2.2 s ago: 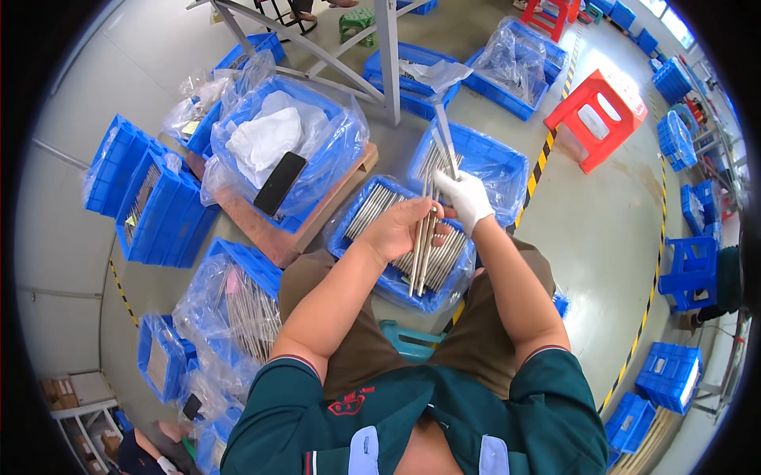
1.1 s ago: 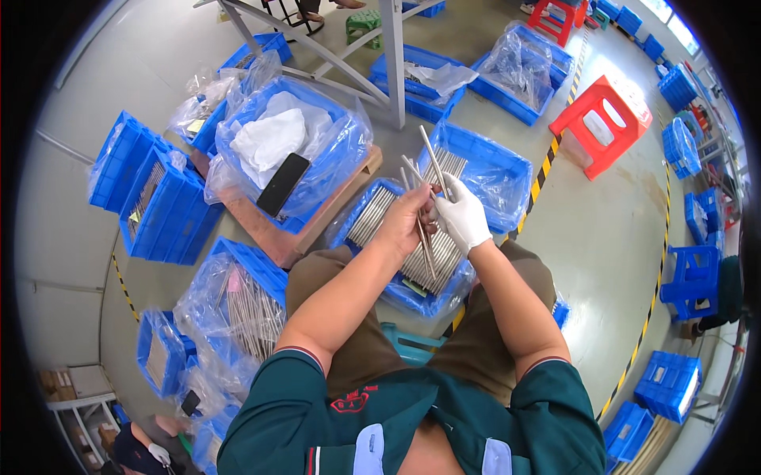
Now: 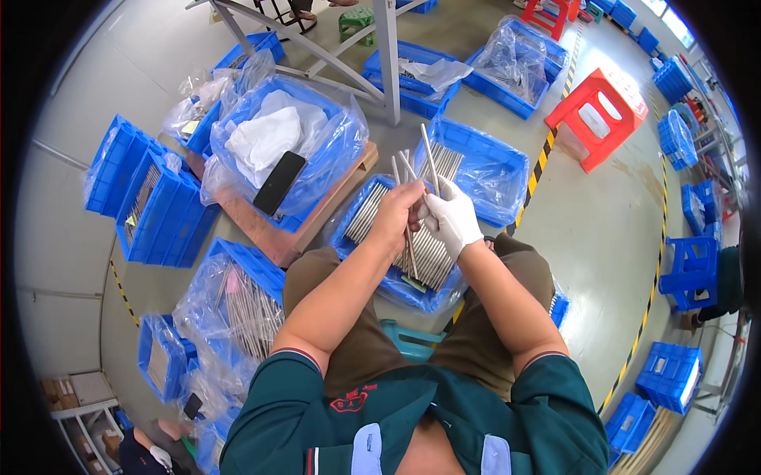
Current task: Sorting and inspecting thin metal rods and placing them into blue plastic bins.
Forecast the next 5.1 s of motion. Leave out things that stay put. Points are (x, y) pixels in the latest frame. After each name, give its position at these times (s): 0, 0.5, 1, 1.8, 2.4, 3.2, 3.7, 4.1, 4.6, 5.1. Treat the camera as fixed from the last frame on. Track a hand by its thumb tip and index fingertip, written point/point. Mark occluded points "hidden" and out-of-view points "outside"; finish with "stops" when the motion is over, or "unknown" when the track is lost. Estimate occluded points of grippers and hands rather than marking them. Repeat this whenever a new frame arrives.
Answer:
bunch of thin metal rods: (413, 211) (412, 211) (402, 208) (414, 206) (440, 241) (395, 206) (386, 196) (410, 213) (409, 217) (421, 254)
left hand: (418, 185)/(426, 194) (416, 180)/(428, 189) (401, 173)/(411, 183) (419, 186)/(428, 191) (453, 236)/(455, 249) (392, 170)/(403, 178) (363, 156)/(381, 159) (412, 181)/(424, 185) (413, 181)/(428, 185) (448, 228)/(449, 237)
right hand: (429, 196)/(422, 183) (428, 202)/(428, 211) (427, 210)/(426, 219) (429, 191)/(425, 203) (483, 147)/(478, 161) (442, 184)/(433, 197) (432, 212)/(424, 218) (423, 193)/(420, 201) (426, 185)/(418, 206) (428, 178)/(435, 184)

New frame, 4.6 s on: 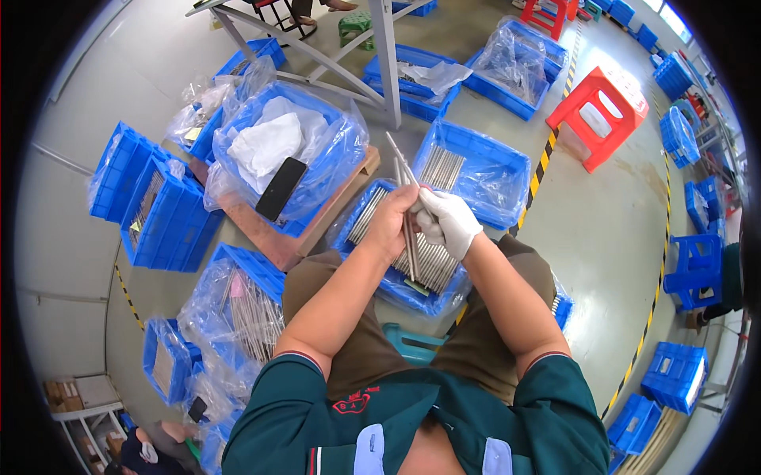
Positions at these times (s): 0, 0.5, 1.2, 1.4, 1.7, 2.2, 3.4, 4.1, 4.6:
bunch of thin metal rods: (409, 220) (422, 256) (419, 237) (421, 241) (434, 235) (485, 171) (453, 171) hidden hidden
left hand: (413, 184)/(428, 188) (448, 230)/(449, 239) (421, 207)/(433, 220) (428, 212)/(438, 225) (431, 219)/(439, 224) (402, 220)/(411, 219) (380, 186)/(389, 189) (342, 174)/(360, 178) (329, 179)/(349, 185)
right hand: (425, 188)/(418, 209) (427, 180)/(435, 187) (455, 174)/(452, 195) (425, 194)/(431, 221) (434, 197)/(429, 207) (492, 151)/(490, 154) (452, 171)/(453, 172) (413, 244)/(423, 245) (423, 251)/(427, 253)

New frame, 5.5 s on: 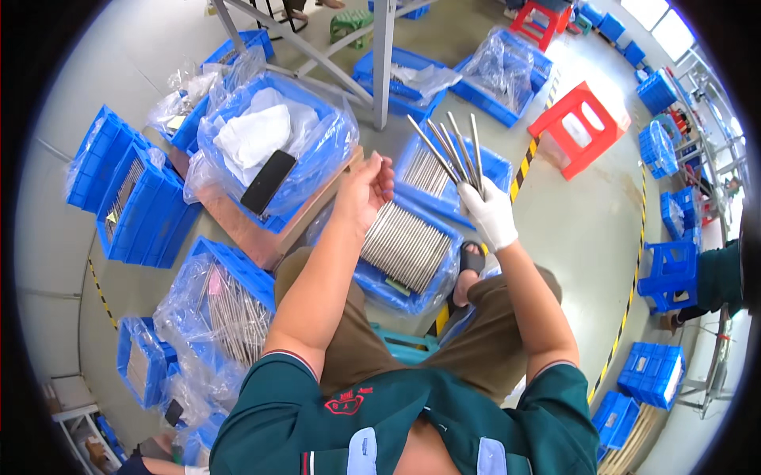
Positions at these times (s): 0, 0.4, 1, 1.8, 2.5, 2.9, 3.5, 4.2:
bunch of thin metal rods: (460, 160) (446, 189) (443, 176) (465, 168) (501, 168) (448, 163) (424, 187) (427, 185)
left hand: (376, 155)/(387, 164) (377, 150)/(392, 155) (411, 168)/(422, 172) (439, 212)/(441, 224) (428, 199)/(438, 213) (440, 215)/(442, 224) (376, 154)/(392, 157) (415, 180)/(423, 188)
right hand: (460, 187)/(460, 196) (444, 212)/(448, 219) (439, 199)/(440, 208) (456, 172)/(457, 183) (487, 164)/(485, 177) (438, 181)/(436, 190) (428, 206)/(427, 212) (428, 188)/(426, 192)

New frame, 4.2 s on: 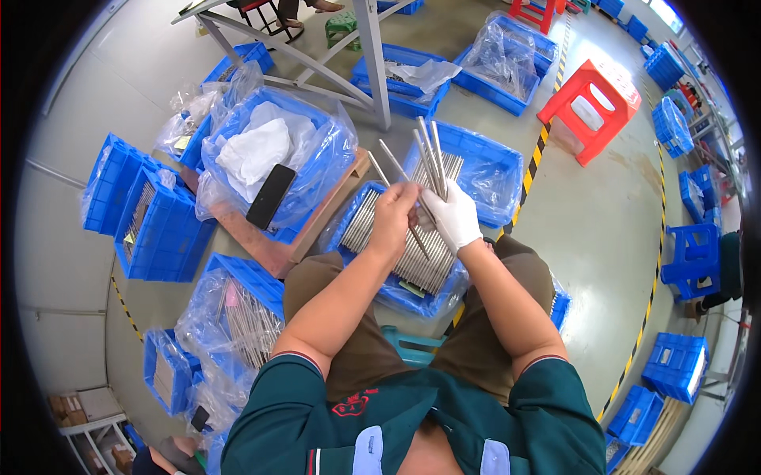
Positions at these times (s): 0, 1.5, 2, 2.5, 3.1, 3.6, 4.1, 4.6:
bunch of thin metal rods: (426, 188) (425, 191) (422, 193) (425, 197) (428, 222) (423, 234) (408, 208) (405, 198)
left hand: (412, 184)/(422, 191) (406, 183)/(418, 192) (389, 169)/(403, 170) (423, 188)/(431, 193) (429, 206)/(437, 219) (424, 215)/(437, 230) (409, 193)/(419, 199) (379, 163)/(396, 167)
right hand: (427, 190)/(426, 194) (447, 184)/(443, 200) (441, 204)/(439, 207) (433, 192)/(433, 194) (428, 186)/(430, 197) (484, 147)/(481, 165) (428, 178)/(433, 195) (442, 207)/(435, 204)

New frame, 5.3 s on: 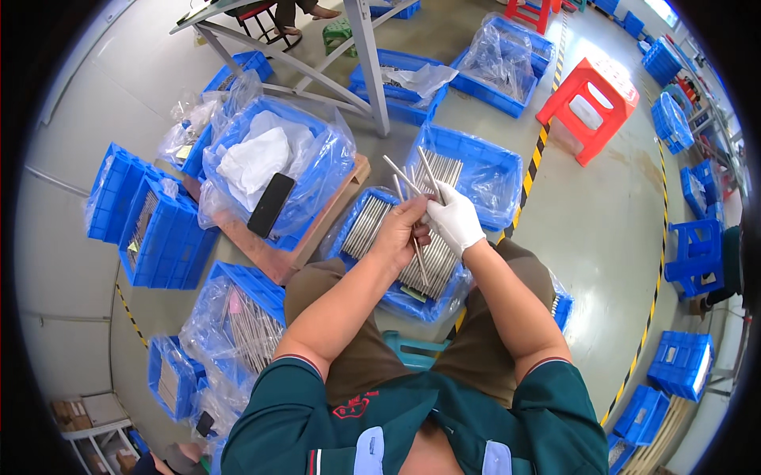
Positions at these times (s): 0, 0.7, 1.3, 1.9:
bunch of thin metal rods: (417, 214) (432, 245) (414, 240) (397, 210)
left hand: (423, 199)/(432, 201) (443, 229)/(448, 244) (422, 215)/(433, 227) (383, 176)/(398, 179)
right hand: (430, 201)/(425, 188) (457, 165)/(455, 179) (413, 195)/(423, 204) (431, 218)/(420, 205)

